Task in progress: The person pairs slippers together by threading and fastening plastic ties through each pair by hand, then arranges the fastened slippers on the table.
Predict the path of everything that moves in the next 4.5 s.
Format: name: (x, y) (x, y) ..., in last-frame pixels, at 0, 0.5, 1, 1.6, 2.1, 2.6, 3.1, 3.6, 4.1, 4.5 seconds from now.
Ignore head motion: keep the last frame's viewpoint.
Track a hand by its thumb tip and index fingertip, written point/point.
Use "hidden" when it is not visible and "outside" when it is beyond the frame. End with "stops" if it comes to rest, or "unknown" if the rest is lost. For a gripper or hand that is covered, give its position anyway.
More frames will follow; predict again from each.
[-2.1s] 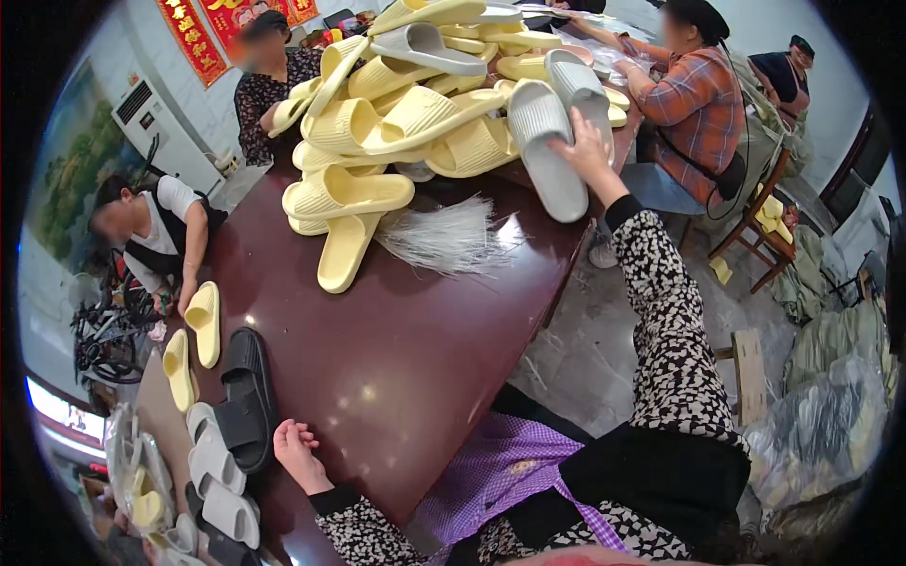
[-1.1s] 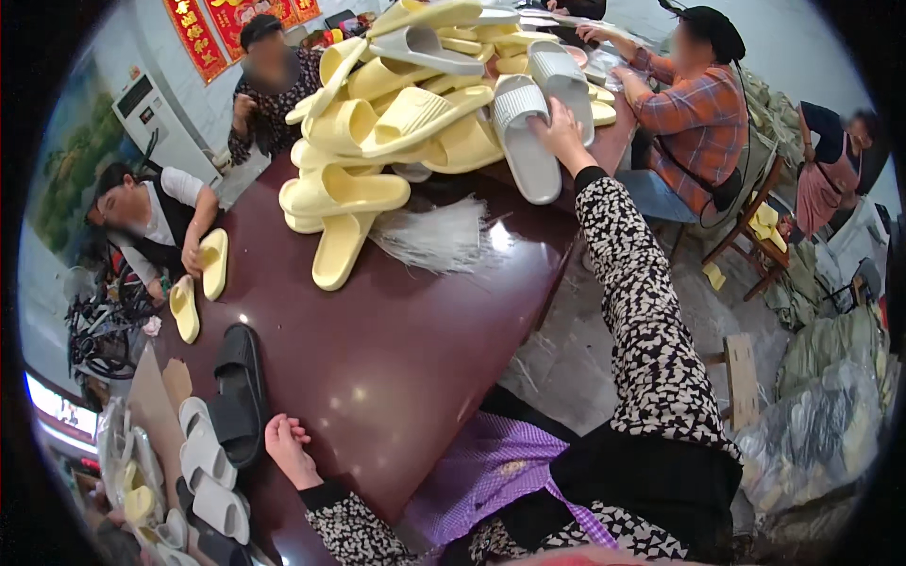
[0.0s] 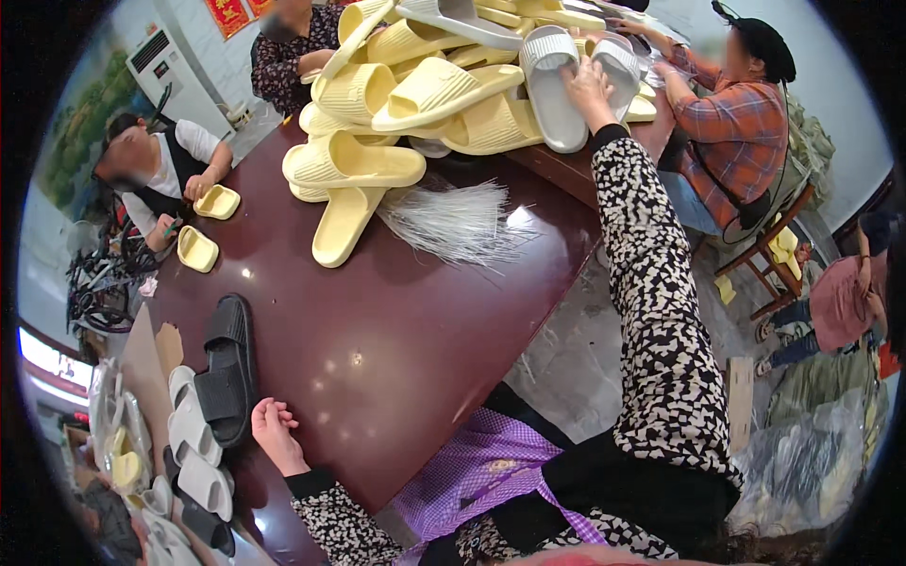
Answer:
light gray ribbed slipper: (553, 89) (548, 119) (566, 86) stops
light gray ribbed slipper: (616, 74) (604, 96) (589, 95) (607, 73) stops
black slipper: (224, 398) (224, 398) (224, 398) (224, 398) (181, 300) (214, 309) (301, 349) (263, 382) (282, 325) (282, 325)
black slipper: (229, 337) (229, 337) (229, 337) (229, 337) (209, 257) (260, 248) (378, 268) (433, 231) (344, 279) (344, 279)
left hand: (268, 402)/(269, 397) (258, 378)/(260, 374) (250, 366)/(253, 362) (228, 330)/(235, 327) (189, 323)/(211, 325) (196, 360)/(212, 355) (256, 395)/(272, 386) (159, 401)/(173, 381) (216, 289)/(218, 287) (336, 260)/(327, 237)
right hand: (564, 69)/(584, 60) (560, 102)/(578, 88) (558, 125)/(576, 111) (480, 176)/(478, 163) (499, 171)/(499, 168) (484, 160)/(487, 159) (423, 198)/(411, 204) (459, 123)/(449, 125) (356, 173)/(354, 163) (505, 170)/(502, 162)

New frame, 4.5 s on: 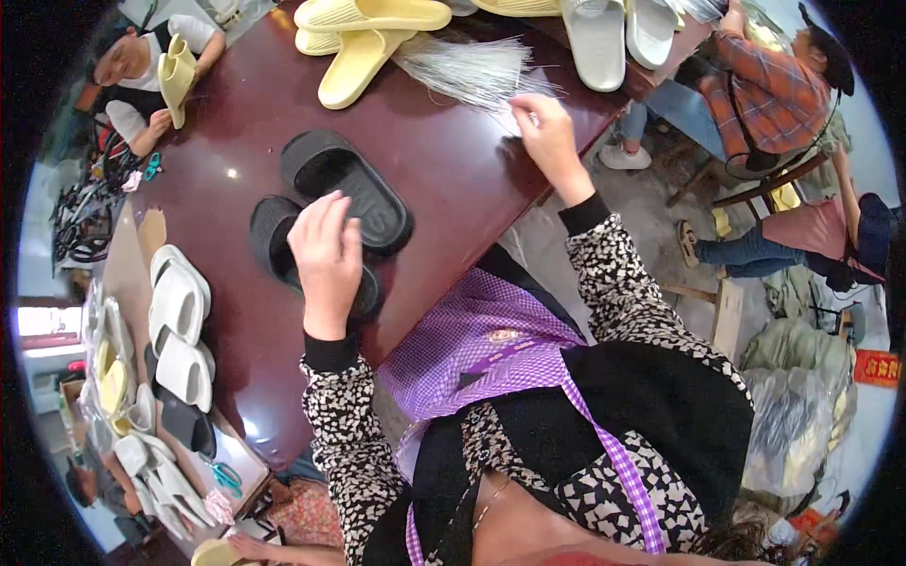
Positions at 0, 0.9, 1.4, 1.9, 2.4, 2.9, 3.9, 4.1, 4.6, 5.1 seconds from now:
light gray ribbed slipper: (650, 27) (650, 27) (650, 27) (650, 27) (650, 27) (650, 27) (650, 27) (650, 27) (650, 27) (615, 48)
thin clear plastic tie: hidden hidden (531, 84) (590, 127) (491, 204) (433, 212) (357, 321) (362, 298) (325, 254) (318, 264)
left hand: (345, 222)/(334, 200) (379, 237)/(358, 217) (370, 238)/(352, 219) (348, 224)/(331, 207) (401, 192)/(398, 157) (420, 225)/(419, 216) (367, 336)/(363, 349) (368, 308)/(364, 325) (328, 264)/(327, 273) (320, 275)/(319, 285)
right hand: (512, 113)/(510, 103) (536, 83)/(536, 70) (542, 74)/(541, 72) (607, 133)/(605, 132) (528, 203)/(522, 204) (565, 209)/(561, 206) (339, 197)/(326, 197) (355, 184)/(337, 173) (601, 101)/(614, 87) (619, 79)/(626, 71)

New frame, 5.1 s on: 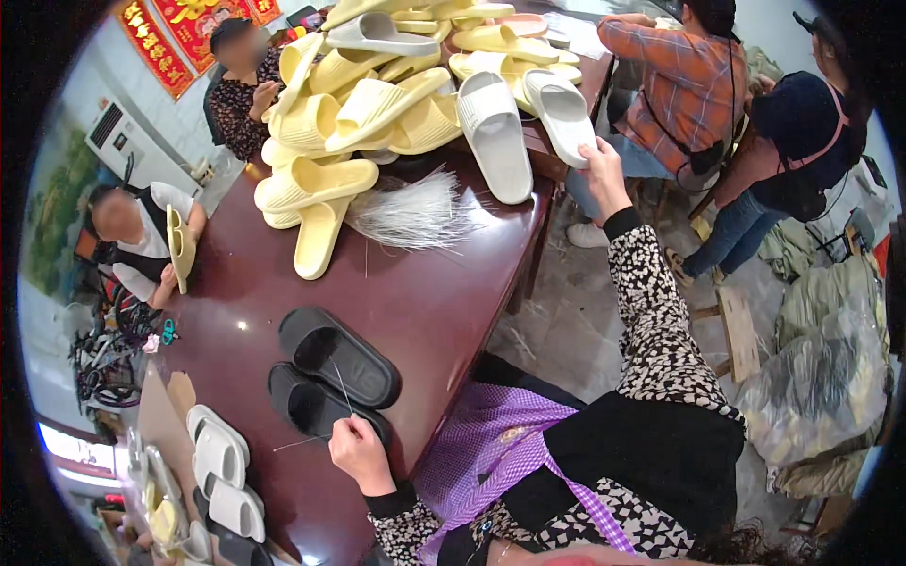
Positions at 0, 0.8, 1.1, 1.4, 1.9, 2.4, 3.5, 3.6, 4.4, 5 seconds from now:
light gray ribbed slipper: (494, 137) (511, 102) (517, 118) (523, 129) (500, 148) (457, 149) (457, 149) (457, 149) (452, 114) hidden
light gray ribbed slipper: (561, 116) (507, 52) (500, 49) (518, 68) (513, 81) (507, 79) (507, 98) (512, 98) (448, 28) (441, 29)
thin clear plastic tie: (348, 408) (381, 445) (370, 441) (371, 441) (360, 439) (342, 436) (327, 446) stops
left hand: (352, 419)/(354, 428) (388, 456)/(390, 465) (376, 452)/(378, 461) (377, 453)/(379, 462) (365, 448)/(367, 457) (348, 444)/(349, 453) (333, 454)/(334, 461) (332, 454)/(334, 461) (335, 455)/(338, 465) (338, 459)/(340, 468)
right hand: (576, 144)/(578, 134) (535, 55)/(541, 44) (551, 58)/(543, 53) (550, 68)/(553, 61) (565, 87)/(563, 88) (570, 97)/(562, 98) (564, 116)/(567, 105) (564, 116)/(567, 105) (495, 30)/(495, 26) (461, 38)/(471, 36)

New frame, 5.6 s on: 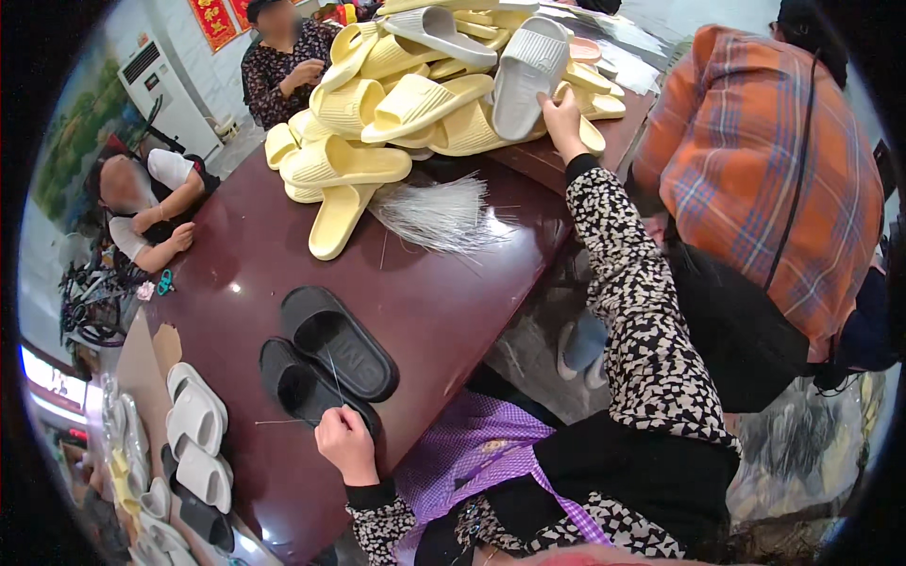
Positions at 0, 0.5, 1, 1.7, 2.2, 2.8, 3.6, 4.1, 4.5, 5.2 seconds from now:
black slipper: (309, 388) (309, 388) (309, 388) (309, 388) (309, 388) (309, 388) (328, 390) (332, 389) (347, 406) (381, 430)
black slipper: (338, 342) (338, 342) (338, 342) (338, 342) (338, 342) (338, 342) (338, 342) (338, 342) (362, 389) (378, 392)
thin clear plastic tie: (340, 396) (346, 374) (309, 400) hidden hidden (342, 383) (263, 366) (268, 365) (276, 368) (293, 367)
left hand: (346, 409)/(346, 418) (349, 389)/(348, 400) (359, 370)/(356, 382) (362, 361)/(357, 364) (367, 369)/(362, 370) (377, 386)/(376, 391) (329, 374)/(326, 371) (332, 373)/(326, 366) (275, 383)/(266, 374) (294, 377)/(296, 373)
right hand: (541, 94)/(558, 89) (545, 118)/(544, 112) (345, 274)/(337, 267) (309, 278)/(313, 264) (314, 248)/(316, 251) (304, 287)/(308, 293) (271, 294)/(265, 296) (266, 350)/(268, 347) (283, 352)/(282, 354) (306, 358)/(300, 356)

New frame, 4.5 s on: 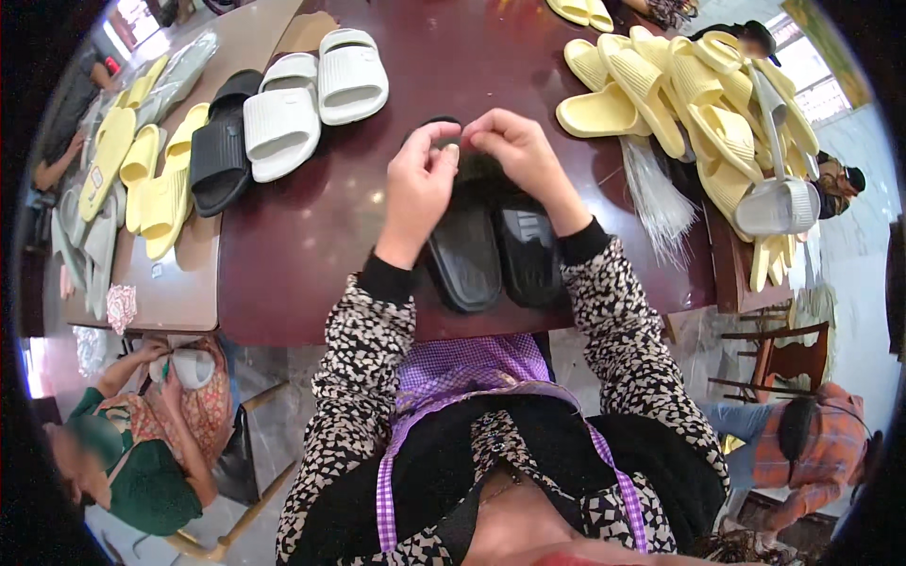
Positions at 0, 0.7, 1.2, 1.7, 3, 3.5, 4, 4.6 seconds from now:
black slipper: (462, 226) (484, 264) (491, 268) (491, 267) (489, 273) (488, 275) (485, 275) (489, 284)
black slipper: (525, 233) (529, 249) (531, 256) (530, 256) (526, 257) (526, 258) (523, 259) (526, 284)
thin clear plastic tie: (462, 137) (463, 154) (462, 162) (462, 164) (461, 164) (462, 166) (461, 168) (451, 184)
left hand: (453, 147)/(455, 132) (465, 160)/(467, 159) (465, 161)/(466, 158) (470, 162)/(469, 161) (467, 163)/(465, 162) (471, 164)/(474, 161) unknown
right hand: (476, 134)/(470, 134) (494, 160)/(490, 153) (489, 170)/(485, 163) (489, 171)/(484, 166) (486, 172)/(482, 165) (484, 173)/(481, 166) (486, 173)/(484, 168) (487, 177)/(489, 162)

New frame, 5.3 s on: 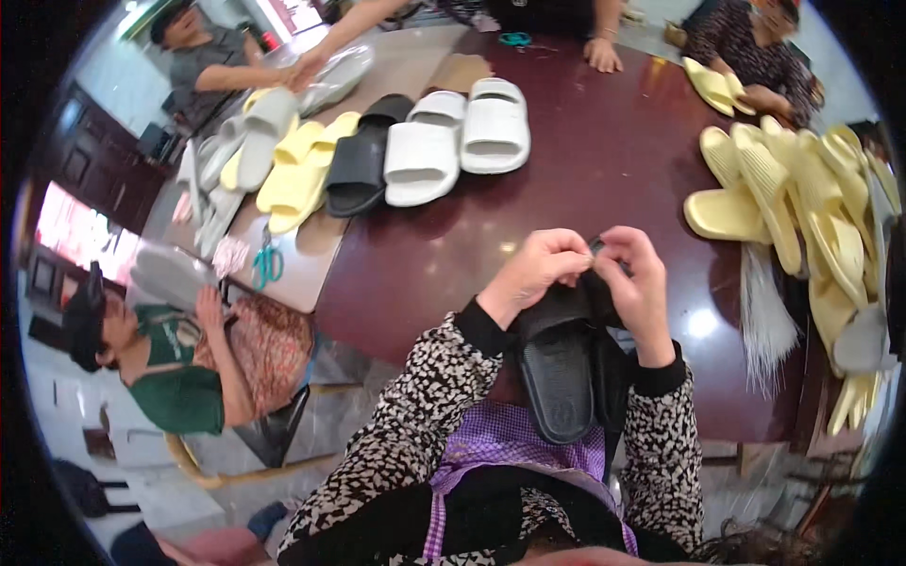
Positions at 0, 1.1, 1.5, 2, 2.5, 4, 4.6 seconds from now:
thin clear plastic tie: (592, 255) (575, 225) (565, 240) (569, 242) stops
left hand: (581, 257)/(584, 257) (546, 221)/(549, 204) (532, 218)/(535, 204) (532, 217)/(536, 205) (535, 210)/(537, 201) (580, 433)/(654, 256) (516, 224)/(521, 206)

